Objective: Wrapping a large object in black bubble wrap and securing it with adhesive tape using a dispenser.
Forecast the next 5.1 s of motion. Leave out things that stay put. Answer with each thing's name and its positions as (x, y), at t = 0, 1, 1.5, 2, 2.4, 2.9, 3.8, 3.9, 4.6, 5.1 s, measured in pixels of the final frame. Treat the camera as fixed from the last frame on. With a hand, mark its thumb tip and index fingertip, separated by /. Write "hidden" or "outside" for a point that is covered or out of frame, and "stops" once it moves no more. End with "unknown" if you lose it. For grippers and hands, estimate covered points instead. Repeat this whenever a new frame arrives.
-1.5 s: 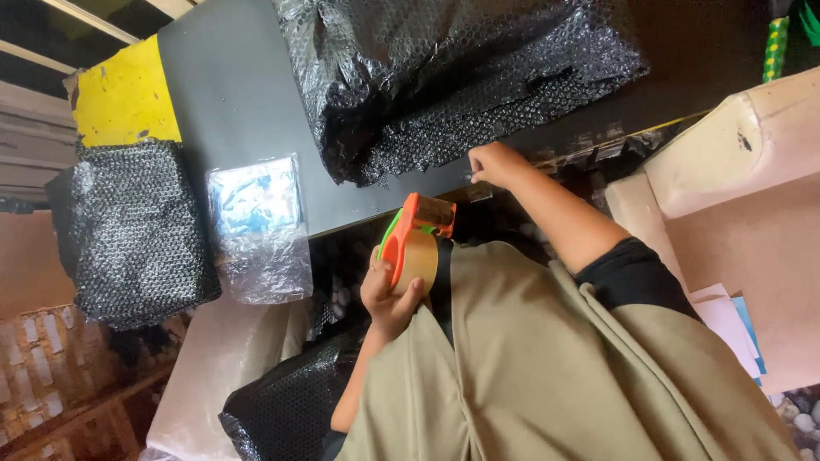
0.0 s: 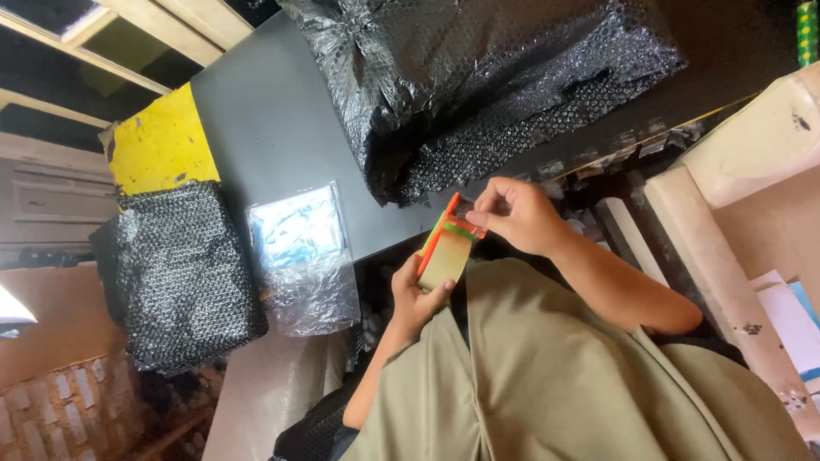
orange and green tape dispenser: (447, 246) (502, 221) (496, 223) (482, 229) (458, 238) (437, 246) (285, 210) (288, 212) stops
large black bubble-wrapped package: (487, 77) (487, 77) (487, 77) (487, 77) (487, 77) (487, 77) (487, 77) (487, 77) (465, 41) (469, 27)
clear tape strip: hidden (537, 164) (532, 163) (502, 188) (489, 221) (487, 213) (550, 175) (574, 181) hidden hidden
left hand: (455, 282)/(434, 277) (491, 261)/(479, 266) (480, 260)/(473, 265) (472, 262)/(460, 266) (459, 271)/(442, 284) (430, 275)/(423, 283) (317, 216)/(300, 229) (320, 220)/(306, 222) (492, 134)/(484, 101) (510, 133)/(472, 96)
right hand: (469, 217)/(484, 216) (541, 132)/(561, 131) (536, 138)/(554, 136) (498, 171)/(510, 171) (474, 208)/(482, 212) (494, 211)/(495, 203) (559, 170)/(566, 166) (584, 182)/(592, 181) (524, 83)/(523, 77) (545, 139)/(535, 115)

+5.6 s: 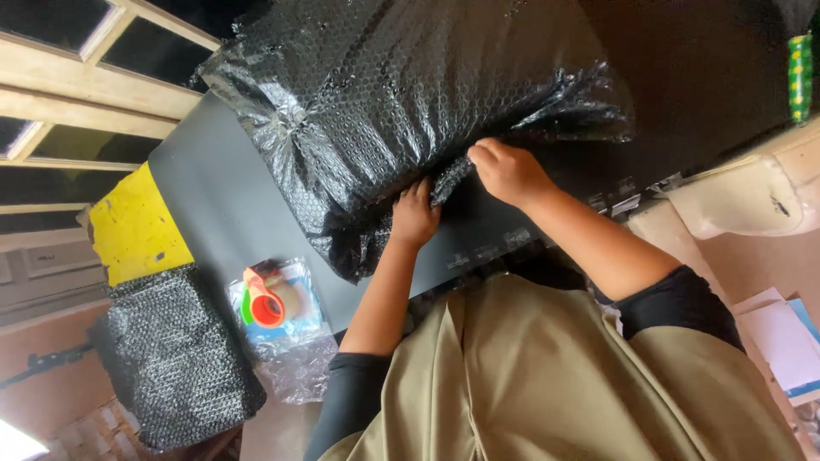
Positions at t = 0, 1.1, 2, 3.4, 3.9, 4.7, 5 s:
clear tape strip: hidden hidden (626, 193) (429, 119) (433, 125) hidden hidden
left hand: (438, 207)/(427, 179) (426, 166)/(421, 154) (426, 150)/(431, 143) (429, 149)/(426, 144) (429, 151)/(425, 142) (333, 262)/(316, 259) (336, 263)/(333, 258)
right hand: (476, 160)/(470, 153) (455, 129)/(460, 124) (635, 205)/(626, 208) (438, 140)/(434, 123) (448, 148)/(435, 135) (421, 217)/(413, 209) (378, 245)/(369, 243)

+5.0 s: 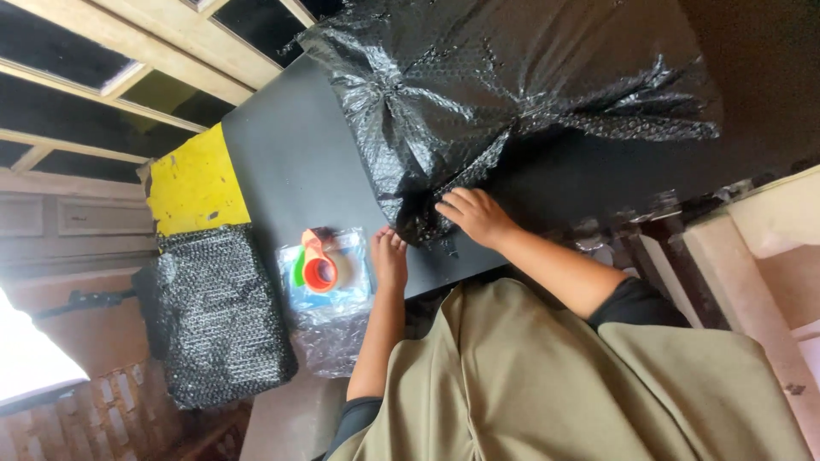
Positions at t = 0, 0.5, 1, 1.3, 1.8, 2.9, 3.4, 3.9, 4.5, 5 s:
large black bubble-wrapped package: (500, 77) (471, 86) (463, 76) (460, 79) (462, 75) (458, 71) (458, 72) (463, 71) (462, 77) (462, 69)
clear tape strip: hidden hidden hidden hidden hidden (659, 204) (656, 201) (649, 211) (426, 199) (399, 168)
left hand: (392, 233)/(388, 228) (416, 239)/(401, 210) (417, 216)/(423, 198) (409, 213)/(417, 197) (400, 208)/(394, 204) (387, 179)/(383, 176) stops
right hand: (447, 210)/(439, 208) (450, 209)/(442, 210) (422, 214)/(419, 215) (436, 214)/(425, 206) (423, 204)/(408, 190) (675, 232)/(658, 232) (656, 213)/(663, 208) (658, 223)/(660, 224) (430, 217)/(435, 209) (408, 177)/(419, 174)

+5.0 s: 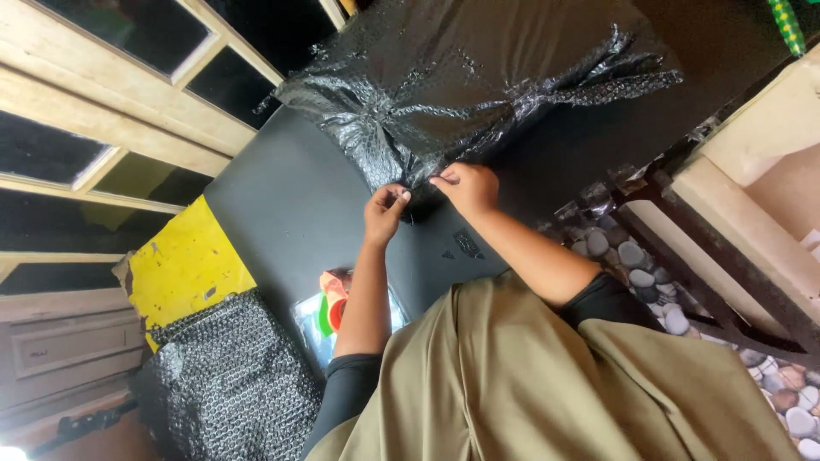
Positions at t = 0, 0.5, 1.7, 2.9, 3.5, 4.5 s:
large black bubble-wrapped package: (461, 70) (463, 64) (499, 47) (506, 32) (534, 24) (531, 55)
clear tape strip: hidden hidden hidden (672, 148) (672, 148) (653, 156)
left hand: (409, 194)/(403, 191) (409, 195)/(404, 192) (484, 188)/(482, 177) (627, 64)/(626, 65) (642, 32)/(631, 19) (621, 29)/(618, 24)
right hand: (434, 183)/(444, 176) (433, 182)/(423, 173) (666, 96)/(684, 65) (650, 87)/(629, 61) (636, 34)/(647, 27) (660, 157)/(662, 158)

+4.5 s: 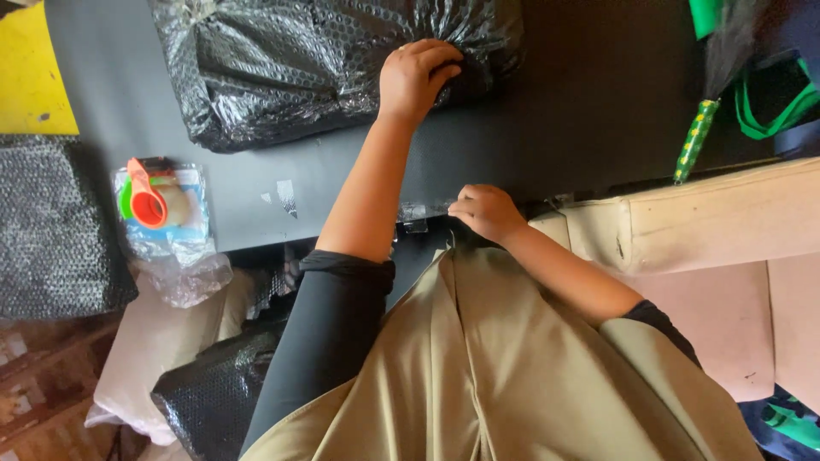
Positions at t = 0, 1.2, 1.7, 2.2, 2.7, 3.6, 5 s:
large black bubble-wrapped package: (333, 45) outside outside outside outside (198, 128) (307, 85)
clear tape strip: (446, 207) (467, 61) (468, 55) (465, 41) hidden hidden hidden
left hand: (457, 63)/(457, 55) (455, 70)/(452, 58) (466, 71)/(456, 61) (467, 70)/(464, 46) (424, 139)/(388, 106) (241, 262)/(205, 228) (335, 181)/(330, 155)
right hand: (454, 211)/(454, 213) (482, 95)/(473, 48) (467, 70)/(473, 48) (479, 69)/(476, 43) (514, 13)/(515, 19) (305, 136)/(353, 117) (407, 185)/(416, 167)

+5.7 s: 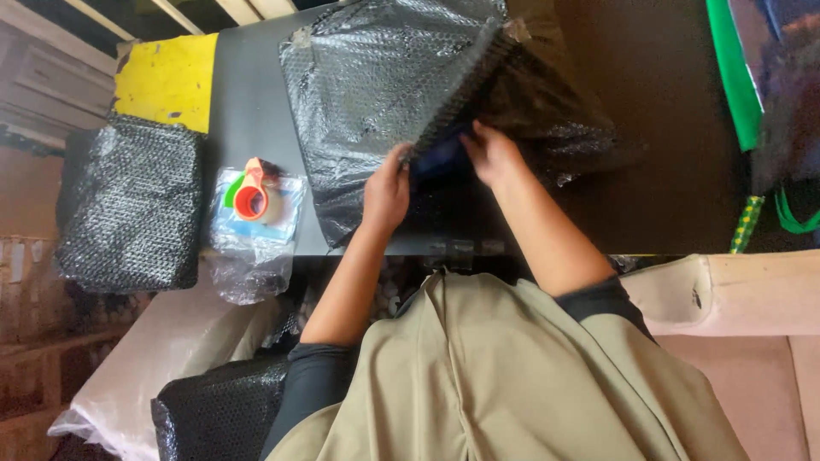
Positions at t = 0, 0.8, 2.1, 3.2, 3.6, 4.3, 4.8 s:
large black bubble-wrapped package: (429, 109) (424, 106) (405, 118) (425, 109) (435, 108) (421, 78) (425, 93)
left hand: (406, 167)/(408, 147) (438, 178)/(437, 158) (441, 207)/(459, 182) (438, 212)/(433, 194) (430, 192)/(427, 182) (412, 155)/(415, 135) (426, 182)/(438, 154)
right hand: (480, 120)/(477, 121) (519, 171)/(523, 132) (439, 221)/(467, 210) (504, 174)/(506, 177) (477, 222)/(469, 203) (428, 130)/(445, 113) (474, 151)/(485, 138)

